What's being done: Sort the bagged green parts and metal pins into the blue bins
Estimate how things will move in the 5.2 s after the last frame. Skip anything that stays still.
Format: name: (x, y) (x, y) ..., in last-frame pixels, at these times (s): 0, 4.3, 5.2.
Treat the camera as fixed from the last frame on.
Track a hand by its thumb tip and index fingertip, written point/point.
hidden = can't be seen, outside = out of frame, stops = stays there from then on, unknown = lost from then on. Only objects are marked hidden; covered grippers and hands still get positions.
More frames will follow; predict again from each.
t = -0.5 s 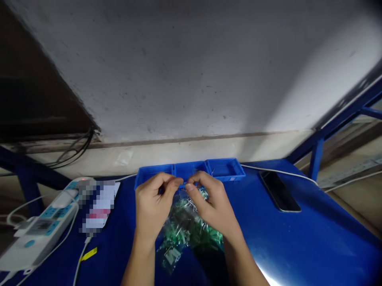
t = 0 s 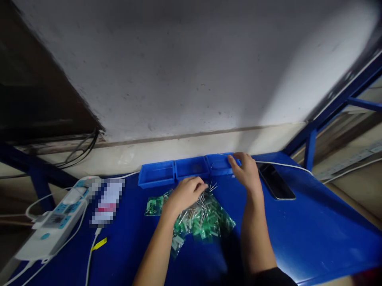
thin metal pin: hidden (187, 182) (183, 175)
right hand: (232, 155)/(233, 157) (198, 186)/(198, 198) (190, 175)/(194, 189)

